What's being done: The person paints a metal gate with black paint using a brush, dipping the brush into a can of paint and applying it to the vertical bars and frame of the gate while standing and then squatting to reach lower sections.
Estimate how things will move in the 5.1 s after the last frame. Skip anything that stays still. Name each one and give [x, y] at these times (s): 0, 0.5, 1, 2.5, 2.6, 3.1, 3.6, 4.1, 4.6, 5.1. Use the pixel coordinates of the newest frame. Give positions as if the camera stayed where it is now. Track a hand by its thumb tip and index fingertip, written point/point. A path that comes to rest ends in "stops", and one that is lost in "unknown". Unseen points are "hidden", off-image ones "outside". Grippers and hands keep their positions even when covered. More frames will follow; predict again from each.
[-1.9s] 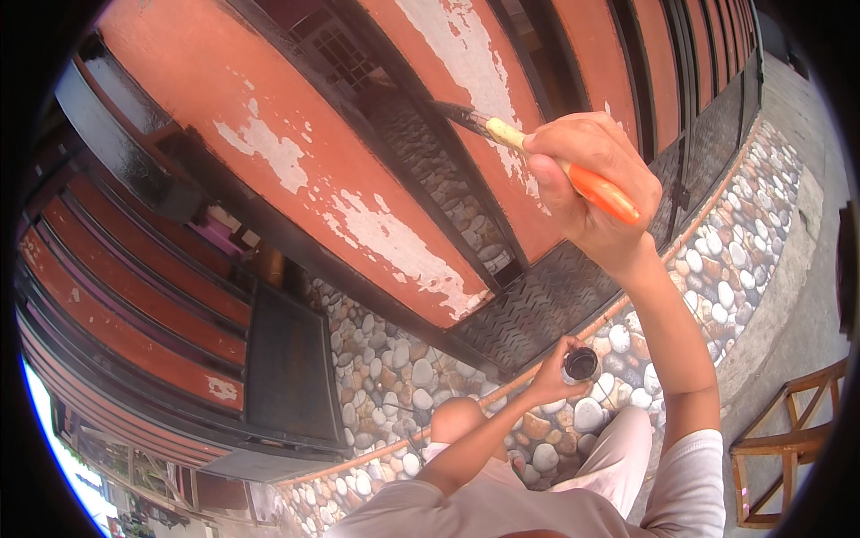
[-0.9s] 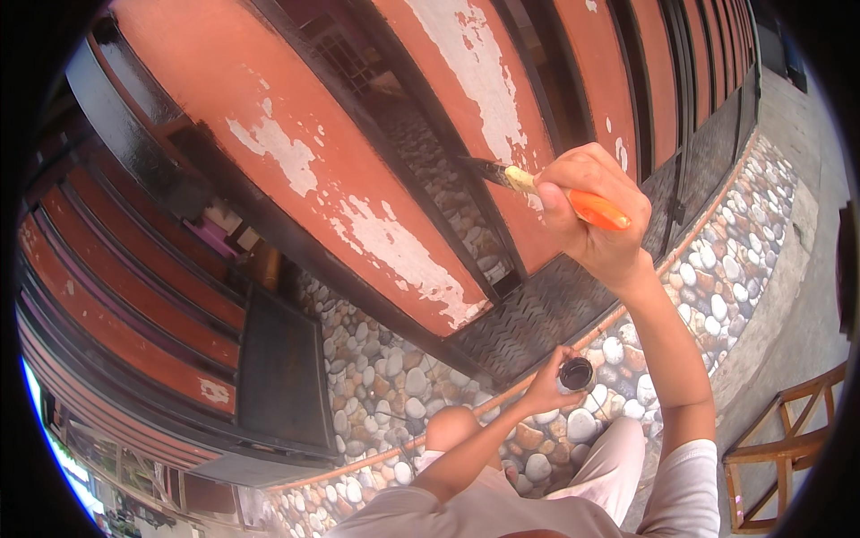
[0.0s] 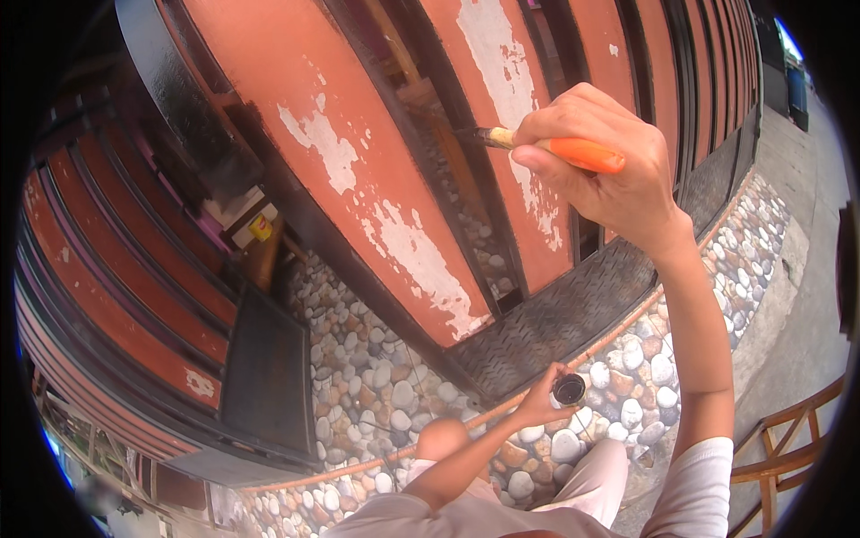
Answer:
paintbrush with orange handle: [527, 143] [516, 3] outside [548, 289] [556, 303] [565, 279] [558, 288] [553, 284] [555, 275] [552, 270]
right hand: [508, 155]/[525, 127] [534, 10]/outside outside [552, 307]/[550, 291] [559, 321]/[558, 306] [565, 300]/[563, 287] [559, 294]/[562, 282] [557, 294]/[561, 283] [557, 289]/[560, 277] [550, 285]/[553, 269]

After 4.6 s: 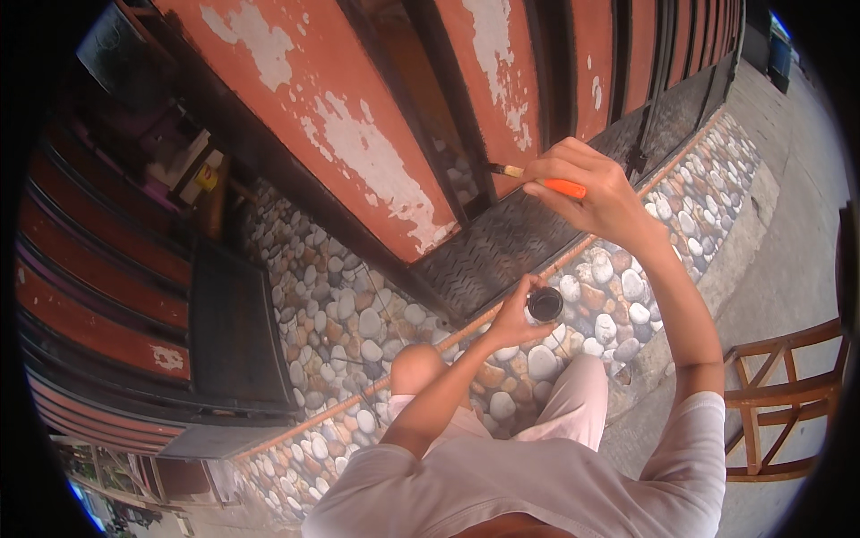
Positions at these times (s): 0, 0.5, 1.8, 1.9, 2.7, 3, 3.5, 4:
paintbrush with orange handle: [527, 175] [525, 167] [528, 143] [531, 134] [537, 114] [528, 139] [537, 40] [515, 128]
right hand: [530, 190]/[533, 176] [523, 184]/[526, 166] [526, 170]/[530, 152] [527, 158]/[532, 141] [533, 115]/[544, 104] [523, 127]/[535, 122] [527, 39]/[545, 36] [506, 121]/[526, 119]

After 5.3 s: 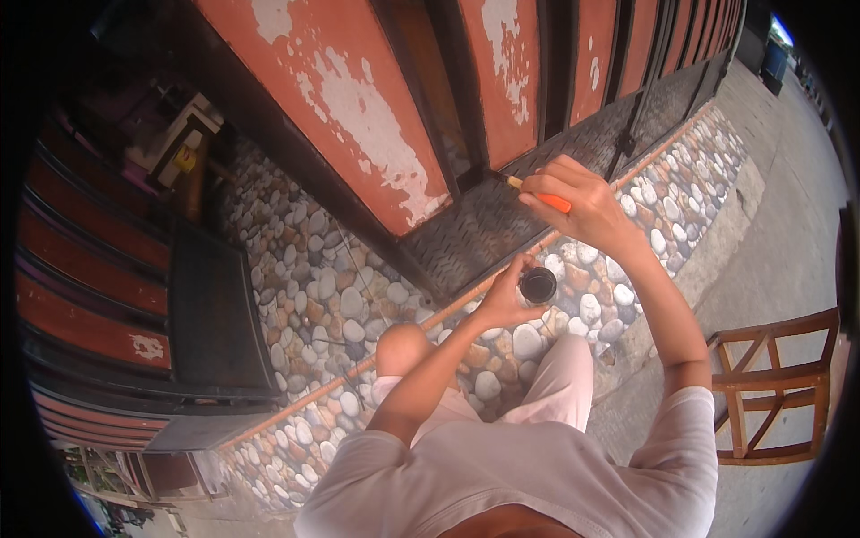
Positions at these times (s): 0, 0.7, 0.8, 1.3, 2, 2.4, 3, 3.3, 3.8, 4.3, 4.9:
paintbrush with orange handle: [525, 187] [530, 192] [526, 206] [560, 229] [623, 315] [603, 335] [631, 372] [617, 411] [612, 421] [732, 362] hidden
small can of black paint: [537, 286] [531, 291] [532, 291] [534, 294] [529, 304] [525, 329] [524, 325] [538, 333] [512, 310] [614, 128] hidden
left hand: [545, 307]/[536, 265] [542, 314]/[532, 269] [542, 314]/[532, 271] [542, 315]/[534, 273] [540, 323]/[527, 286] [535, 348]/[526, 308] [537, 343]/[523, 304] [553, 348]/[534, 310] [542, 337]/[506, 274] [726, 264]/[557, 39] unknown
right hand: [529, 194]/[535, 182] [527, 216]/[530, 200] [527, 224]/[525, 208] [569, 243]/[568, 232] [637, 333]/[630, 324] [624, 341]/[611, 335] [649, 384]/[641, 376] [634, 410]/[625, 405] [636, 419]/[622, 413] [765, 348]/[747, 353] unknown

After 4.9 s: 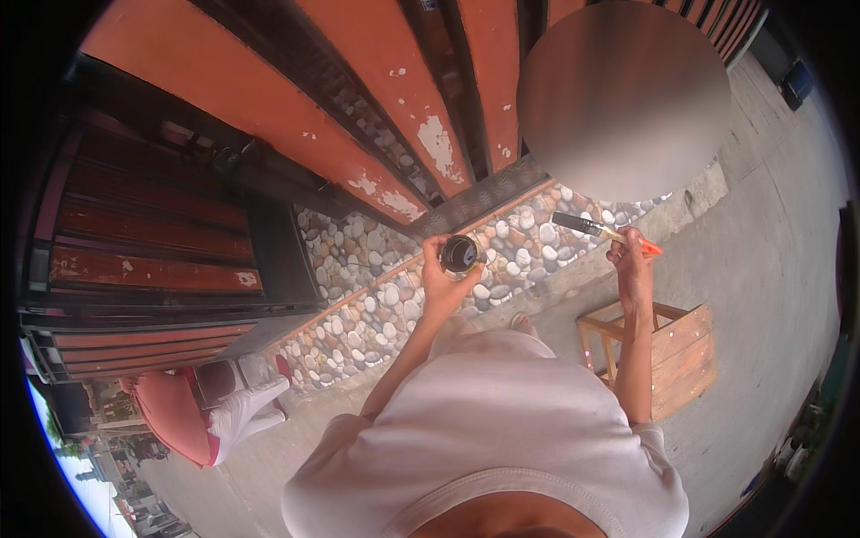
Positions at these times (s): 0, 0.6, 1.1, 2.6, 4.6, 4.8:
paintbrush with orange handle: [607, 233] [549, 266] [524, 263] [520, 224] [421, 151] [419, 146]
small can of black paint: [458, 254] [504, 264] [499, 267] [464, 237] [390, 269] [389, 267]
left hand: [480, 266]/[446, 238] [524, 277]/[495, 239] [519, 282]/[495, 245] [487, 252]/[459, 221] [413, 274]/[379, 257] [412, 272]/[380, 257]
right hand: [632, 229]/[619, 231] [541, 269]/[548, 260] [514, 268]/[522, 257] [524, 216]/[521, 220] [422, 156]/[420, 150] [417, 148]/[417, 143]

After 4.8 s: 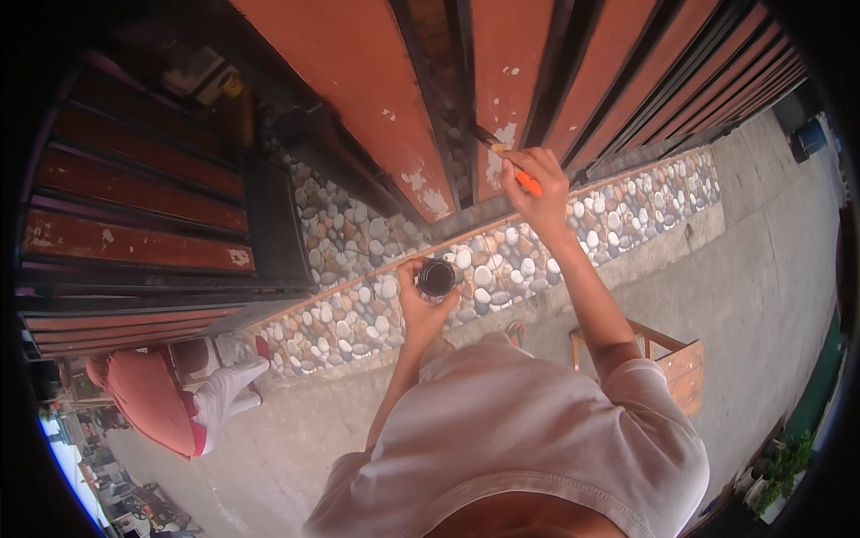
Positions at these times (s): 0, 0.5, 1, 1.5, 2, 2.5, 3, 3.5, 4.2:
paintbrush with orange handle: [507, 157] [494, 160] [495, 158] [506, 138] [516, 155] [503, 155] [518, 80] [509, 110] [520, 98]
right hand: [504, 159]/[506, 153] [495, 165]/[496, 157] [492, 158]/[494, 149] [499, 132]/[498, 123] [513, 151]/[516, 150] [498, 151]/[500, 149] [512, 72]/[518, 71] [496, 99]/[503, 99] [507, 86]/[519, 88]

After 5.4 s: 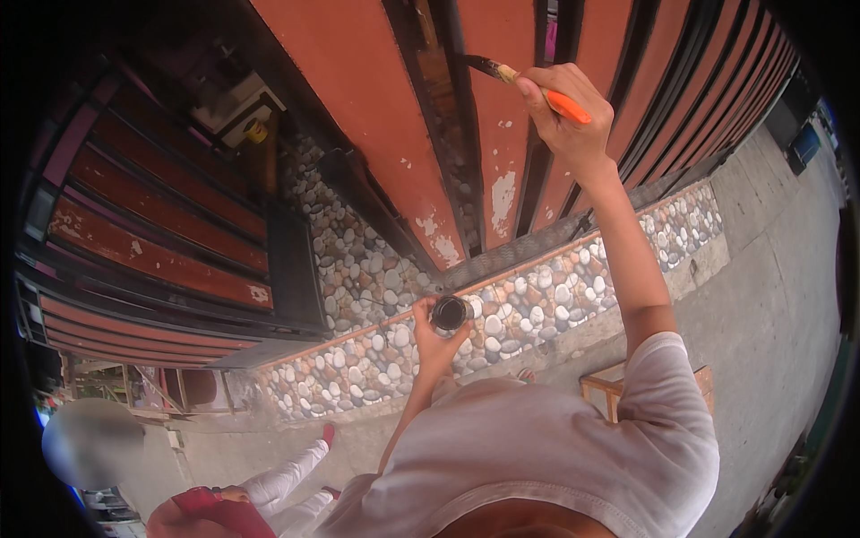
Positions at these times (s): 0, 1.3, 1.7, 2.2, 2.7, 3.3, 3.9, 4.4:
paintbrush with orange handle: [519, 81] [516, 50] [526, 18] [524, 30] [517, 46] [526, 96] [522, 303] [563, 311]
small can of black paint: [449, 315] [453, 310] [452, 313] [453, 316] [454, 317] [452, 319] [460, 313] [485, 318]
left hand: [470, 322]/[438, 301] [473, 320]/[442, 298] [473, 321]/[440, 301] [473, 325]/[442, 304] [473, 326]/[441, 305] [475, 327]/[442, 306] [480, 322]/[451, 298] [509, 330]/[481, 302]
right hand: [508, 85]/[520, 84] [505, 43]/[515, 43] [507, 20]/[520, 17] [507, 26]/[517, 27] [503, 42]/[517, 47] [523, 95]/[528, 92] [523, 297]/[524, 298] [578, 301]/[563, 304]

